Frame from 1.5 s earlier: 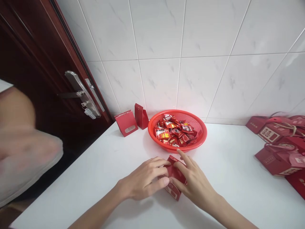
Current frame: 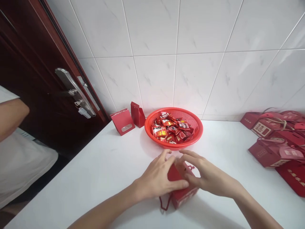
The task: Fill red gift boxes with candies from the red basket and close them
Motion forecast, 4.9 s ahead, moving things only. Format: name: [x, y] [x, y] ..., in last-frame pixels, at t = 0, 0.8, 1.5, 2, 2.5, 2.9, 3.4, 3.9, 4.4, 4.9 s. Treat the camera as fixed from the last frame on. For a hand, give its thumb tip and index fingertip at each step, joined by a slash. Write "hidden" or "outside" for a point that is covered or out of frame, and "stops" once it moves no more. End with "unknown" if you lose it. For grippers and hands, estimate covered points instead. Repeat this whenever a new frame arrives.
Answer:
red gift box with cord handles: [181, 186] [170, 176] [175, 172] stops
handful of red and gold wrapped candies: hidden hidden hidden hidden hidden [174, 121] [184, 118] stops
left hand: [186, 184]/[178, 170] [154, 179]/[161, 155] [164, 160]/[169, 155] [165, 131]/[168, 130] [164, 132]/[164, 124] [176, 125]/[174, 115] [164, 129]/[165, 126] [165, 130]/[163, 129] [169, 130]/[166, 131] [169, 137]/[171, 136]
right hand: [188, 174]/[183, 173] [187, 176]/[182, 158] [183, 164]/[179, 155] [189, 117]/[187, 118] [181, 118]/[181, 120] [172, 119]/[171, 120] [183, 118]/[184, 117] [179, 119]/[181, 118] stops

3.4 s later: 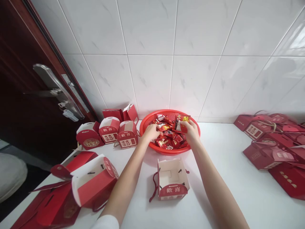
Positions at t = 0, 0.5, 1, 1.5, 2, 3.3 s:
left hand: [161, 133]/[161, 130] [162, 133]/[159, 132] [165, 134]/[163, 134] [166, 141]/[168, 140] [173, 127]/[174, 124] [164, 118]/[164, 115]

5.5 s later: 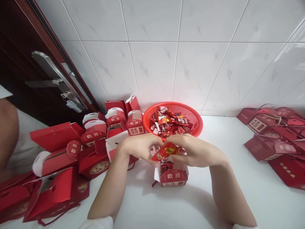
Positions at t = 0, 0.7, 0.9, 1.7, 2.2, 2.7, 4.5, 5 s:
handful of red and gold wrapped candies: [167, 152] [167, 163] [167, 163] [171, 167] [171, 171] [169, 168] hidden hidden
left hand: [159, 166]/[164, 158] [156, 167]/[164, 155] [156, 166]/[167, 153] [157, 169]/[168, 158] [157, 169]/[167, 156] [160, 169]/[168, 155] [173, 171]/[176, 165] [174, 162]/[171, 154]
right hand: [170, 157]/[168, 158] [178, 158]/[169, 164] [179, 161]/[172, 170] [180, 163]/[173, 171] [186, 171]/[187, 177] [188, 168]/[187, 181] [187, 169]/[180, 172] unknown

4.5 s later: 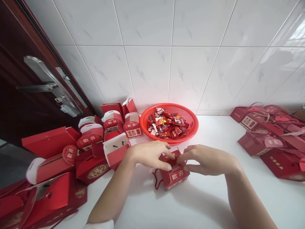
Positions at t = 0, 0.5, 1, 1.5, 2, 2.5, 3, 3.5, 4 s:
red gift box with cord handles: [173, 172] [171, 168] [171, 167] [172, 167] [174, 167] [173, 166] [171, 166] [177, 165] [188, 160]
left hand: [171, 170]/[174, 164] [172, 161]/[169, 154] [173, 163]/[166, 153] [173, 160]/[171, 156] [174, 160]/[180, 152] [170, 164]/[170, 145] [162, 156]/[163, 140] [182, 139]/[185, 123] [200, 154]/[198, 126]

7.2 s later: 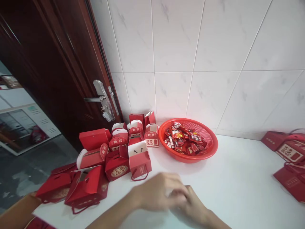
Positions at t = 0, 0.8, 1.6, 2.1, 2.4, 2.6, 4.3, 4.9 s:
red gift box with white flaps: [140, 160] [164, 166] [179, 178] [177, 179] [176, 177] [177, 177] [177, 181] [177, 181]
left hand: [185, 200]/[188, 203] [157, 175]/[159, 182] [165, 187]/[169, 199] [171, 193]/[166, 194] [168, 173]/[170, 169] [166, 173]/[171, 166] [180, 127]/[179, 125] [181, 126]/[180, 123]
right hand: [169, 196]/[173, 204] [186, 168]/[180, 170] [193, 166]/[184, 173] [196, 167]/[189, 164] [191, 169]/[187, 163] [195, 170]/[186, 162] [201, 126]/[201, 128] [196, 130]/[196, 131]

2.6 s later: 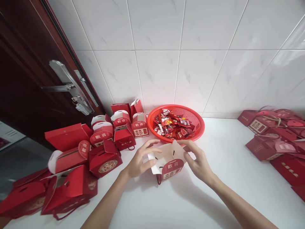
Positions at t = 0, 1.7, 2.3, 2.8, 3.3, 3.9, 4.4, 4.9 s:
left hand: [158, 161]/[163, 153] [169, 114]/[167, 112] [169, 113]/[169, 110] [174, 114]/[172, 114] [181, 113]/[182, 109] [185, 114]/[184, 111] [183, 112]/[180, 114] [186, 115]/[182, 117]
right hand: [185, 153]/[176, 147] [189, 111]/[189, 113] [184, 116]/[184, 116] [183, 116]/[184, 117] [185, 111]/[184, 115] [184, 116]/[185, 114] [186, 116]/[185, 115] [187, 111]/[187, 114]

